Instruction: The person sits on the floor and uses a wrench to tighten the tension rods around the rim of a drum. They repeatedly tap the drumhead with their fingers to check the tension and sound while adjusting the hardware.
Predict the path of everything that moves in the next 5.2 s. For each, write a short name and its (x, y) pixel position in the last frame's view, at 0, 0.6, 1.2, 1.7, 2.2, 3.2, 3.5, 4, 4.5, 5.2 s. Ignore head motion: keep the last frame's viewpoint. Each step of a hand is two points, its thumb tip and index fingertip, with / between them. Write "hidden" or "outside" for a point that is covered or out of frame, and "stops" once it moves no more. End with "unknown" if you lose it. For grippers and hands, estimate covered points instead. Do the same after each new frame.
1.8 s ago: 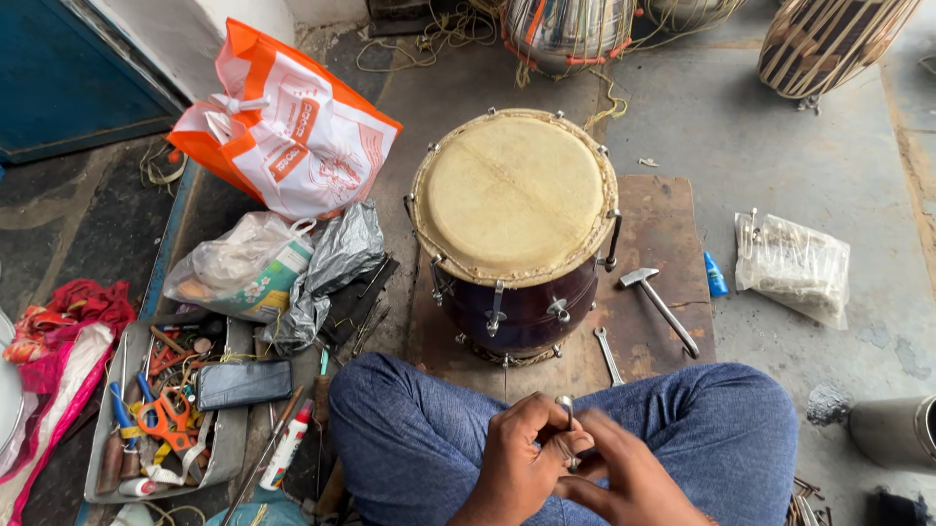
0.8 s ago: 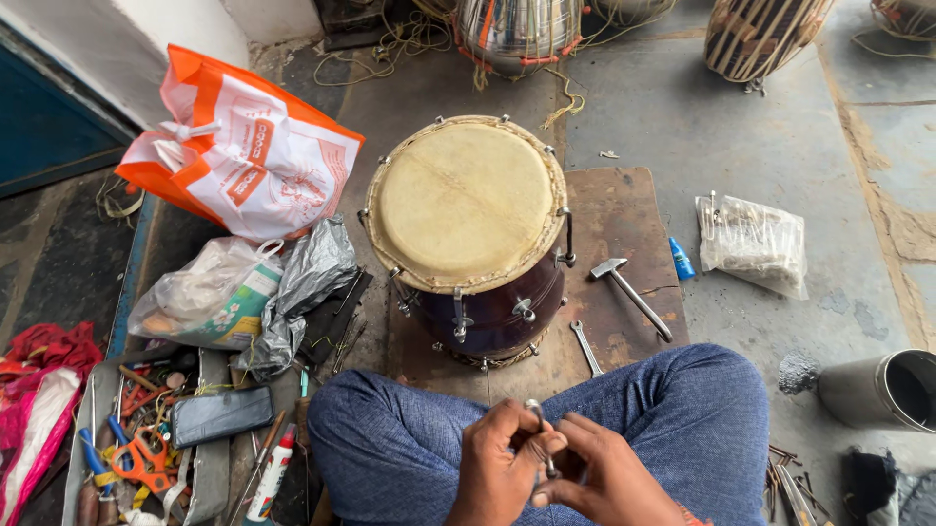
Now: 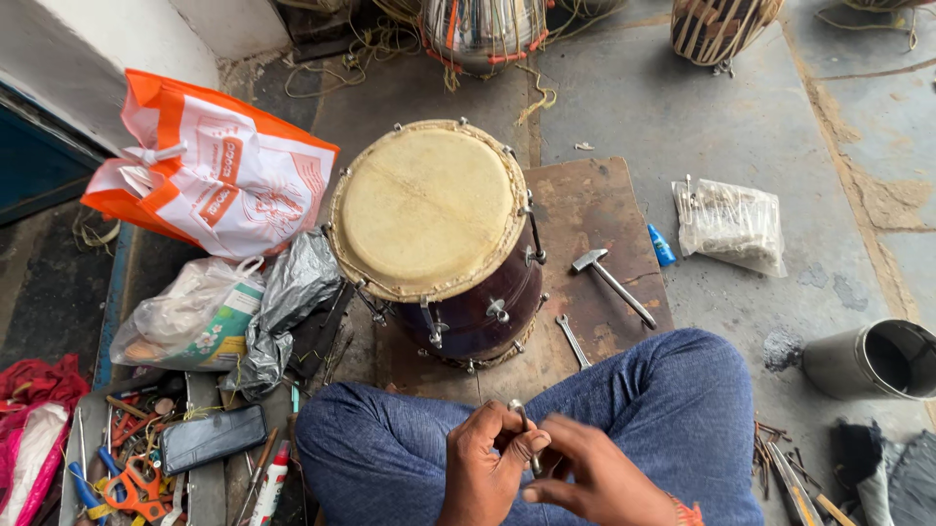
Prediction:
hooked metal tension rod: (526, 435) (524, 433) (517, 423) (524, 440) (504, 416) (500, 333) (531, 358) (562, 307) (528, 293) (516, 289)
left hand: (548, 432)/(523, 436) (545, 428)/(525, 433) (532, 412)/(518, 422) (528, 413)/(509, 419) (514, 413)/(503, 414) (506, 361)/(486, 328) (526, 360)/(514, 320) (497, 367)/(483, 333) (517, 343)/(500, 310) (524, 300)/(511, 285)
right hand: (529, 495)/(526, 457) (526, 495)/(526, 458) (527, 489)/(516, 465) (527, 482)/(522, 450) (521, 450)/(516, 445) (527, 348)/(519, 318) (529, 365)/(524, 342) (534, 312)/(529, 295) (534, 312)/(532, 292) (581, 277)/(580, 266)

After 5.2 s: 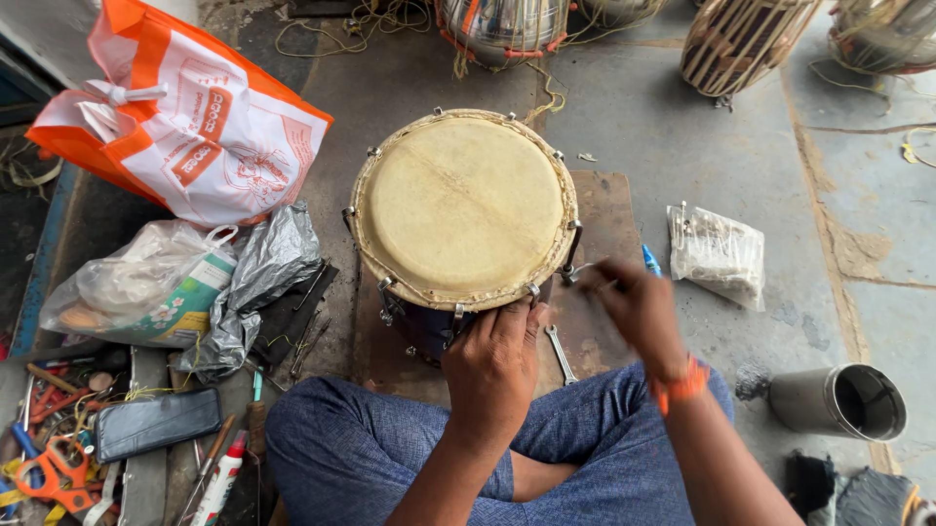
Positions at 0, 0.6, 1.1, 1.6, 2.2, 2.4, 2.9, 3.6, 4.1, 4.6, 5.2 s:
hooked metal tension rod: (534, 298) (535, 298) (536, 295) (527, 295) (506, 308) (502, 306) (500, 300) (502, 297) stops
small steel hammer: (585, 273) (648, 240) (684, 264) (651, 227) (648, 282) stops
left hand: (541, 310)/(529, 294) (537, 318)/(529, 296) (535, 318)/(530, 294) (532, 313)/(523, 298) (521, 319)/(506, 318) (518, 316)/(503, 314) (516, 309)/(500, 309) (518, 309)/(504, 308) stops
right hand: (582, 289)/(580, 278) (647, 273)/(630, 274) (685, 322)/(681, 259) (640, 260)/(637, 243) (571, 311)/(563, 301) (535, 348)/(531, 345) (505, 356)/(518, 322) (504, 347)/(522, 310) (499, 348)/(520, 316) (556, 309)/(567, 295) (592, 277)/(601, 274)

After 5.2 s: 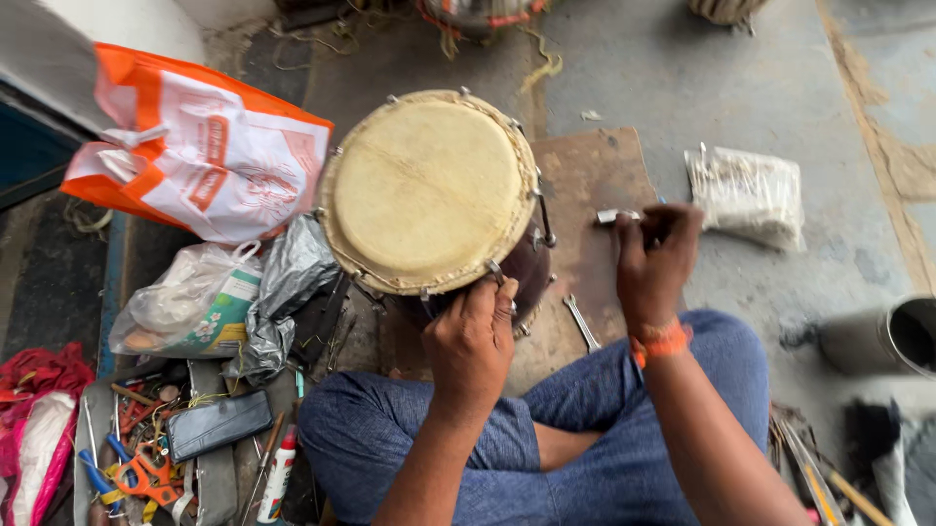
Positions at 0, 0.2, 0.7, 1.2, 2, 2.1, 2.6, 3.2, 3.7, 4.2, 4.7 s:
hooked metal tension rod: (497, 273) (496, 273) (494, 272) (497, 272) (499, 271) (499, 271) (501, 271) (483, 306) stops
silver open-ended wrench: (582, 323) (582, 323) (582, 323) (582, 323) (582, 323) (582, 323) (582, 323) (577, 294) (484, 384) (539, 355) (514, 368)
left hand: (511, 282)/(499, 281) (508, 280)/(497, 284) (509, 280)/(496, 278) (510, 280)/(499, 280) (514, 280)/(500, 277) (515, 280)/(499, 277) (516, 294)/(505, 286) (445, 312)/(427, 259) (504, 317)/(455, 264) (505, 309)/(459, 270) (503, 302)/(458, 272)
right hand: (595, 242)/(605, 237) (555, 277)/(560, 255) (553, 277)/(563, 262) (567, 270)/(570, 257) (520, 315)/(526, 305) (522, 315)/(532, 304) (542, 290)/(548, 285) (563, 312)/(566, 307) (488, 404)/(479, 380) (551, 382)/(538, 370) (523, 386)/(514, 385)

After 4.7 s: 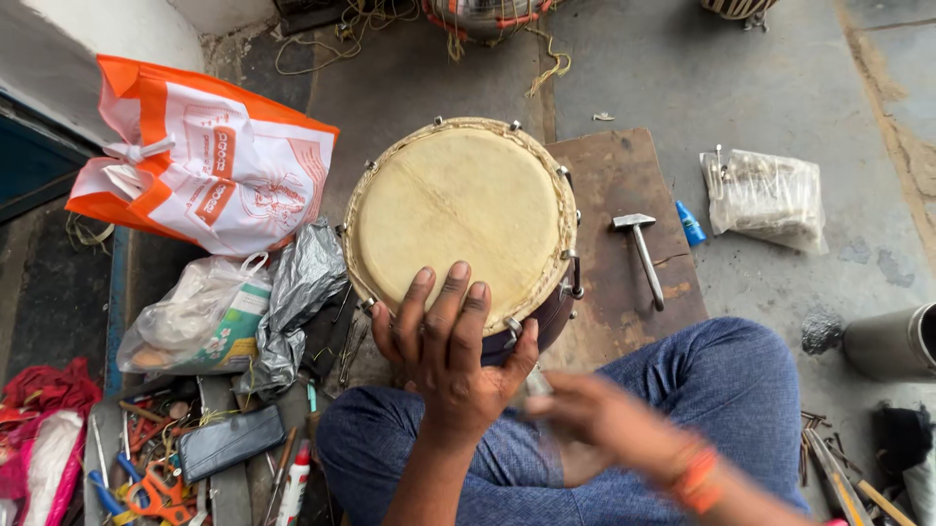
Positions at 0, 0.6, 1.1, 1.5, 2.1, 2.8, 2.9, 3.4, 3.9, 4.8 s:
dark red drum with cream skin head: (462, 240) (464, 238) (463, 241) (461, 238) (467, 241) (460, 241) (466, 240) (457, 244) (461, 243) (444, 253)
silver open-ended wrench: (540, 387) (553, 389) (565, 391) (562, 441) (568, 378) (546, 393) (570, 379) (566, 404) (561, 434) (579, 388)
left hand: (528, 321)/(482, 291) (533, 317)/(484, 287) (535, 323)/(485, 290) (538, 329)/(482, 293) (538, 329)/(489, 296) (535, 332)/(486, 304) (536, 328)/(487, 301) (530, 328)/(479, 303) (534, 327)/(484, 301) (523, 469)/(509, 433)
right hand: (544, 401)/(533, 399) (505, 392)/(482, 378) (572, 384)/(563, 397) (547, 432)/(535, 425) (565, 395)/(569, 410) (551, 409)/(541, 407) (573, 405)/(577, 424) (499, 395)/(474, 392) (544, 438)/(536, 448) (577, 397)/(585, 425)

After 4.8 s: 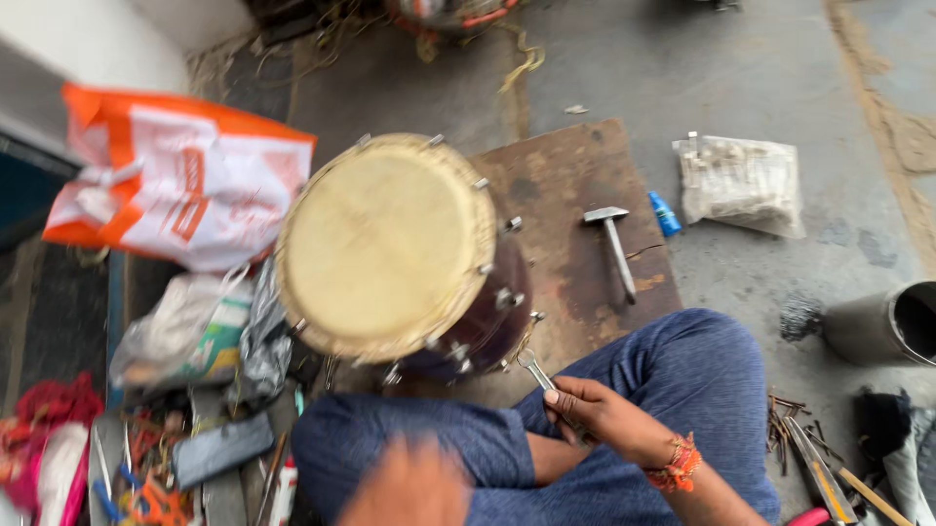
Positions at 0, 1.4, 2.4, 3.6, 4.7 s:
dark red drum with cream skin head: (402, 259) (410, 257) (447, 227) stops
silver open-ended wrench: (547, 384) hidden (484, 411) (529, 376) (513, 442)
left hand: (485, 467)/(470, 433) (479, 345)/(405, 281) (444, 334)/(415, 253) (500, 317)/(452, 273) (515, 320)/(457, 278)
right hand: (546, 394)/(555, 421) (449, 402)/(427, 400) (482, 411)/(475, 419) (528, 390)/(517, 389) (510, 422)/(499, 430)

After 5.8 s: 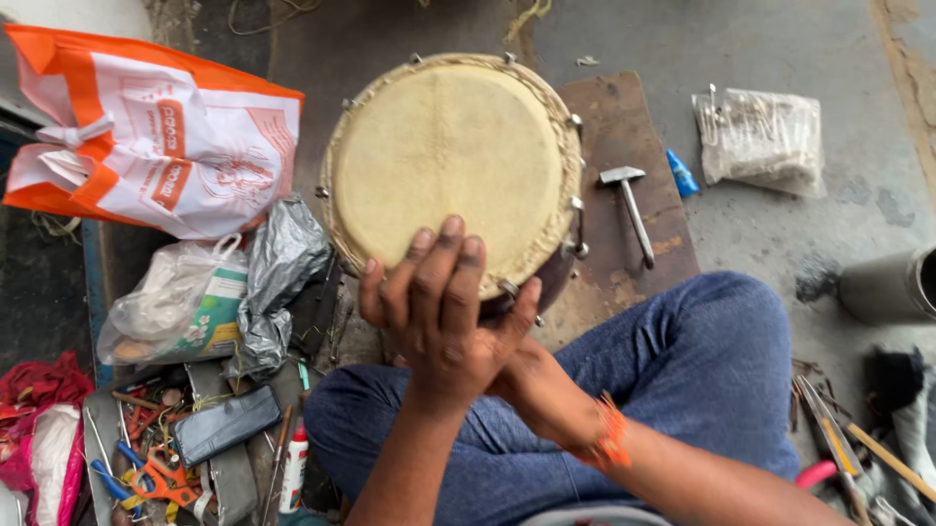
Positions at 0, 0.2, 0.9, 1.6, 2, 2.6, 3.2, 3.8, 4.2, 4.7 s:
dark red drum with cream skin head: (452, 188) (459, 187) (458, 187) (456, 190) (437, 202) (429, 219) (415, 259) (429, 221) (431, 222) (443, 213)
silver open-ended wrench: (561, 345) (567, 333) (571, 337) (534, 365) (511, 383) (525, 398) (541, 414) (513, 385) (527, 407) (556, 342)
left hand: (532, 281)/(476, 245) (537, 278)/(485, 243) (536, 281)/(484, 249) (533, 284)/(477, 251) (460, 292)/(417, 250) (409, 262)/(395, 195) (490, 384)/(341, 246) (505, 301)/(455, 242) (514, 295)/(455, 241) (509, 294)/(461, 240)
right hand: (508, 349)/(479, 350) (567, 349)/(581, 378) (574, 360)/(562, 374) (505, 362)/(485, 351) (554, 395)/(531, 379) unknown

